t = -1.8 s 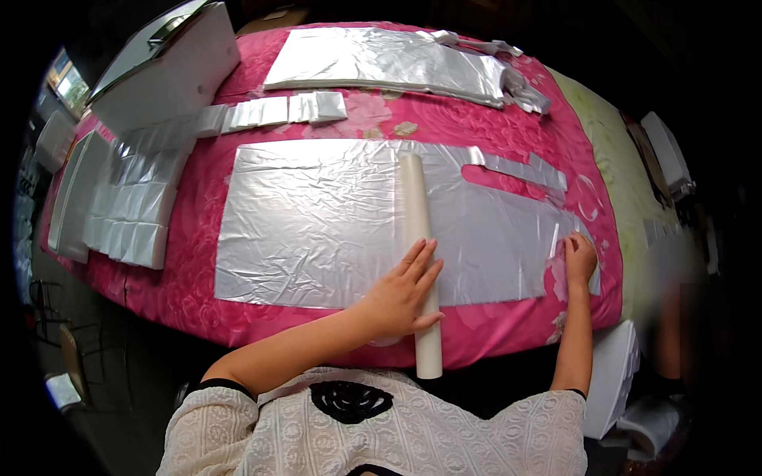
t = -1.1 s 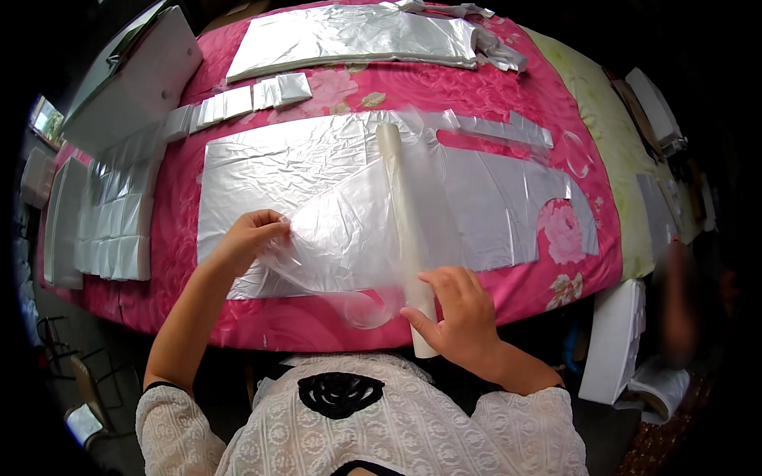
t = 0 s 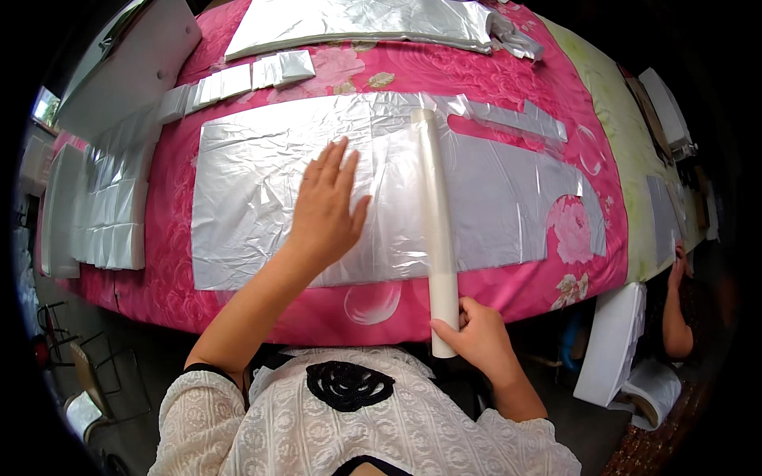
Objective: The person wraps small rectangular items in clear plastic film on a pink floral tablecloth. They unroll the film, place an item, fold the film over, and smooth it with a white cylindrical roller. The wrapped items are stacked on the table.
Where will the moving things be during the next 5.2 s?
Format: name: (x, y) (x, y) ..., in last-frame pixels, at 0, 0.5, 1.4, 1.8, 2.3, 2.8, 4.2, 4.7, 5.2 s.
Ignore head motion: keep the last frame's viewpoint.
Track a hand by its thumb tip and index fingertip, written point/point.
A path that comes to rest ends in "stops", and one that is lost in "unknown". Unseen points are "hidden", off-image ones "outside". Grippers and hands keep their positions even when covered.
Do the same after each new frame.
clear plastic bag: (333, 196) (313, 205) (310, 205) (348, 197) (367, 195) (373, 191) (385, 187) (365, 181) (359, 188)
left hand: (361, 196)/(355, 153) (265, 214)/(263, 216) (301, 201)/(312, 230) (268, 205)/(254, 223) (301, 205)/(306, 172) (420, 228)/(418, 182) (424, 229)/(418, 180) (378, 162)/(366, 142) (257, 206)/(245, 186)
right hand: (431, 322)/(453, 316) (398, 281)/(420, 250) (320, 233)/(330, 228) (513, 190)/(516, 193) (475, 290)/(501, 255) (443, 323)/(462, 306) (639, 71)/(622, 65) (379, 211)/(381, 101) (622, 118)/(608, 110)

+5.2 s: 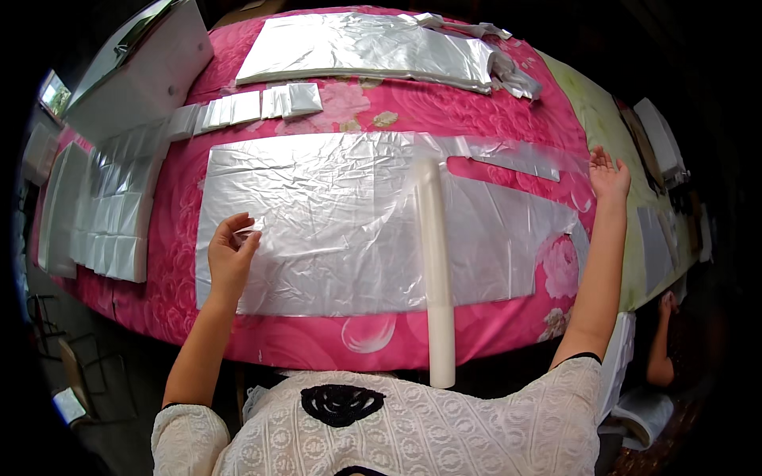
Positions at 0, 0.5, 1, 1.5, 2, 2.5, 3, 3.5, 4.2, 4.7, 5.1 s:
white cylindrical roller: (437, 267) (421, 271) (273, 268) (220, 255) (215, 253) (242, 267) (268, 325) (263, 352) (287, 288) (299, 264) (339, 225)
clear plastic bag: (357, 224) (308, 230) (253, 238) (221, 225) (222, 205) (250, 231) (280, 287) (294, 277) (322, 251) (313, 229) (311, 246)
left hand: (259, 235)/(248, 215) (174, 262)/(182, 226) (174, 294)/(181, 277) (245, 357)/(217, 325) (240, 356)/(248, 330) (240, 324)/(258, 316) (261, 383)/(269, 374) (258, 399)/(264, 385) (292, 306)/(289, 274) (322, 369)/(321, 312) (336, 376)/(333, 319)
right hand: (611, 152)/(598, 145) (396, 313)/(381, 273) (296, 295)/(274, 267) (198, 277)/(186, 249) (188, 240)/(211, 212) (220, 283)/(237, 259) (320, 178)/(324, 182) (340, 187)/(347, 191) (338, 169)/(347, 173) (335, 158)/(341, 147) (375, 241)/(366, 208)

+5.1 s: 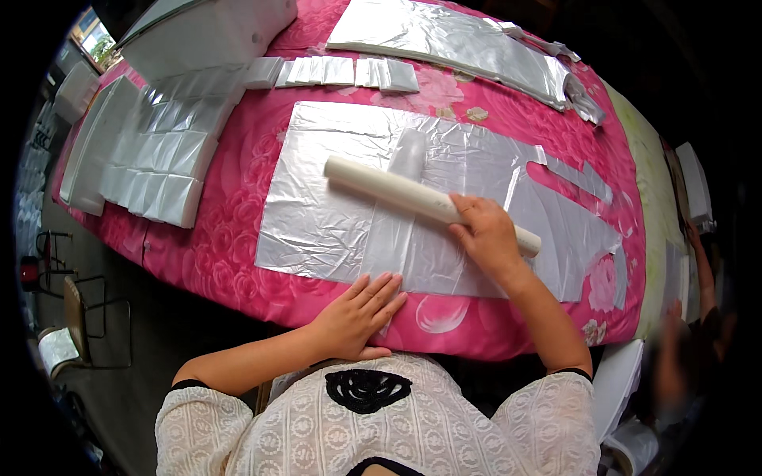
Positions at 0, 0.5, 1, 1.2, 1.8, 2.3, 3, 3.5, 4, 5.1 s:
white cylindrical roller: (433, 203) (402, 257) (409, 144) stops
clear plastic bag: (393, 220) (392, 228) (390, 243) (391, 245) (396, 243) (395, 214) (395, 214) (390, 250) (390, 231) (318, 310)
left hand: (392, 355)/(402, 296) (397, 354)/(409, 304) (377, 344)/(390, 328) (375, 337)/(382, 329) (374, 271)/(381, 238) (401, 274)/(390, 222) (378, 250)/(385, 235) (373, 287)/(376, 254) (381, 243)/(369, 196) (310, 340)/(321, 340)
right hand: (457, 226)/(456, 193) (433, 266)/(419, 235) (425, 198)/(406, 176) (415, 291)/(388, 275) (409, 257)/(403, 253) (406, 228)/(412, 232) (419, 227)/(403, 204) (410, 264)/(404, 260) (405, 234)/(411, 249) (301, 315)/(301, 268)

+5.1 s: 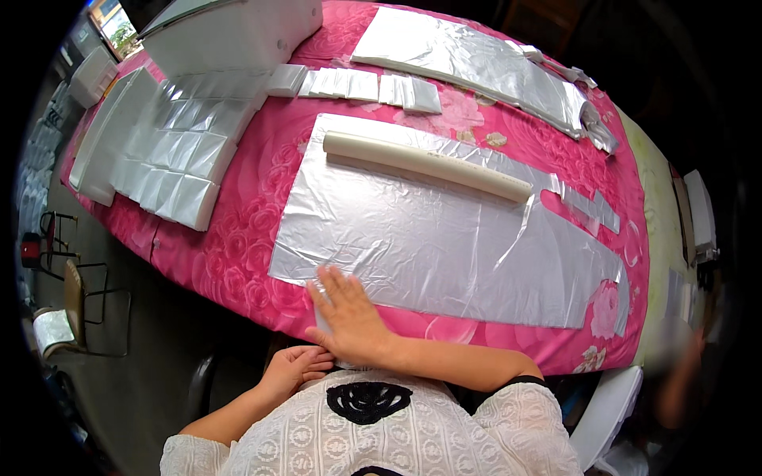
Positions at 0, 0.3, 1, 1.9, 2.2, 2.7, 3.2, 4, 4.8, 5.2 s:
white cylindrical roller: (431, 164) (431, 164) (431, 164) (431, 164) (431, 164) (431, 164) (431, 164) (423, 171) (467, 257) (494, 266)
clear plastic bag: (327, 324) (327, 340) (433, 97) (432, 103) (430, 99) (414, 94) (375, 89) stops
clear plastic bag: (441, 236) (441, 236) (441, 236) (441, 236) (441, 236) (441, 236) (441, 236) (441, 236) (441, 236) (483, 242)
bunch of folded plastic bags: (410, 93) (410, 93) (410, 93) (410, 93) (407, 94) (396, 93) (364, 88) stops
bunch of folded plastic bags: (342, 83) (342, 83) (342, 83) (321, 84) stops
left hand: (316, 352)/(327, 352) (316, 352)/(317, 343) (293, 299)/(288, 272) (296, 305)/(294, 279) (297, 304)/(295, 278) (296, 306)/(293, 278) (296, 303)/(295, 277) (286, 298)/(284, 271) (474, 304)/(488, 257) (498, 316)/(514, 277)
right hand: (310, 328)/(313, 281) (326, 337)/(317, 324) (413, 101)/(431, 80) (321, 109)/(344, 74) (417, 128)/(428, 74) (403, 123)/(419, 71) (363, 114)/(386, 69) (442, 189)/(448, 156) (582, 268)/(593, 250) (609, 275)/(613, 277)

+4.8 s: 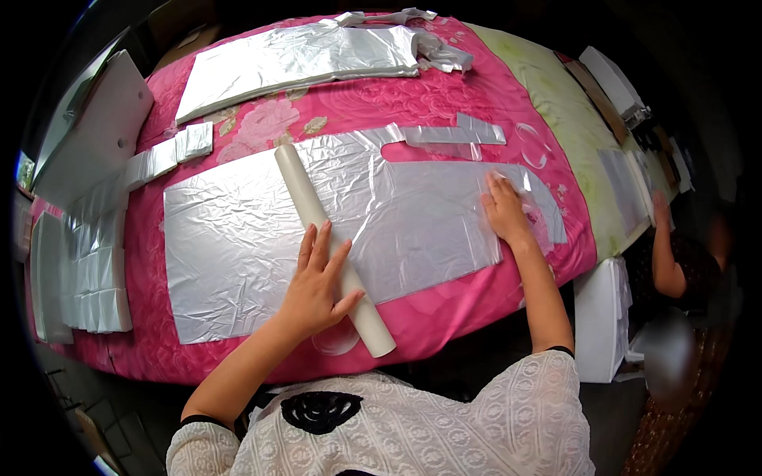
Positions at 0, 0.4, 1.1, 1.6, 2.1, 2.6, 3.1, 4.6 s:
white cylindrical roller: (330, 252) (363, 248) (365, 246) (389, 243) (391, 245) (385, 247) (388, 246) (203, 282)
clear plastic bag: (351, 226) (356, 225) (304, 242) (291, 239) (299, 238) (294, 239) (285, 237) (222, 243)
left hand: (359, 294)/(349, 243) (388, 295)/(386, 249) (230, 260)/(232, 260) (191, 246)/(195, 235) (370, 255)/(361, 211) (371, 257)/(359, 214) (375, 264)/(365, 219) (225, 371)/(192, 344)
right hand: (484, 199)/(489, 175) (519, 191)/(525, 191) (383, 350)/(414, 335) (410, 343)/(428, 336) (408, 346)/(430, 341) (367, 144)/(356, 154) (260, 129)/(272, 100) (200, 305)/(184, 284)

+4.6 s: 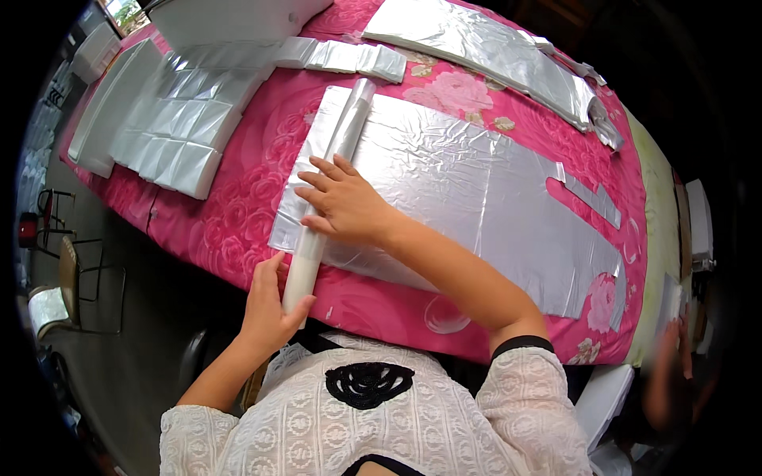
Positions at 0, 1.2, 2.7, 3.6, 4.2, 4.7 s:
white cylindrical roller: (324, 196) (336, 279) (418, 244) (432, 247) (458, 146) (458, 146)
clear plastic bag: (327, 167) (365, 240) (430, 211) (423, 224) (424, 244) (424, 244)
left hand: (301, 296)/(277, 251) (297, 331)/(325, 342) (394, 340)/(420, 285) (413, 352)/(431, 307) (403, 354)/(427, 326) outside
right hand: (313, 217)/(304, 188) (431, 155)/(430, 162) (477, 139)/(481, 134) (446, 259)/(439, 229) (445, 218)/(439, 189) (436, 251)/(431, 226)

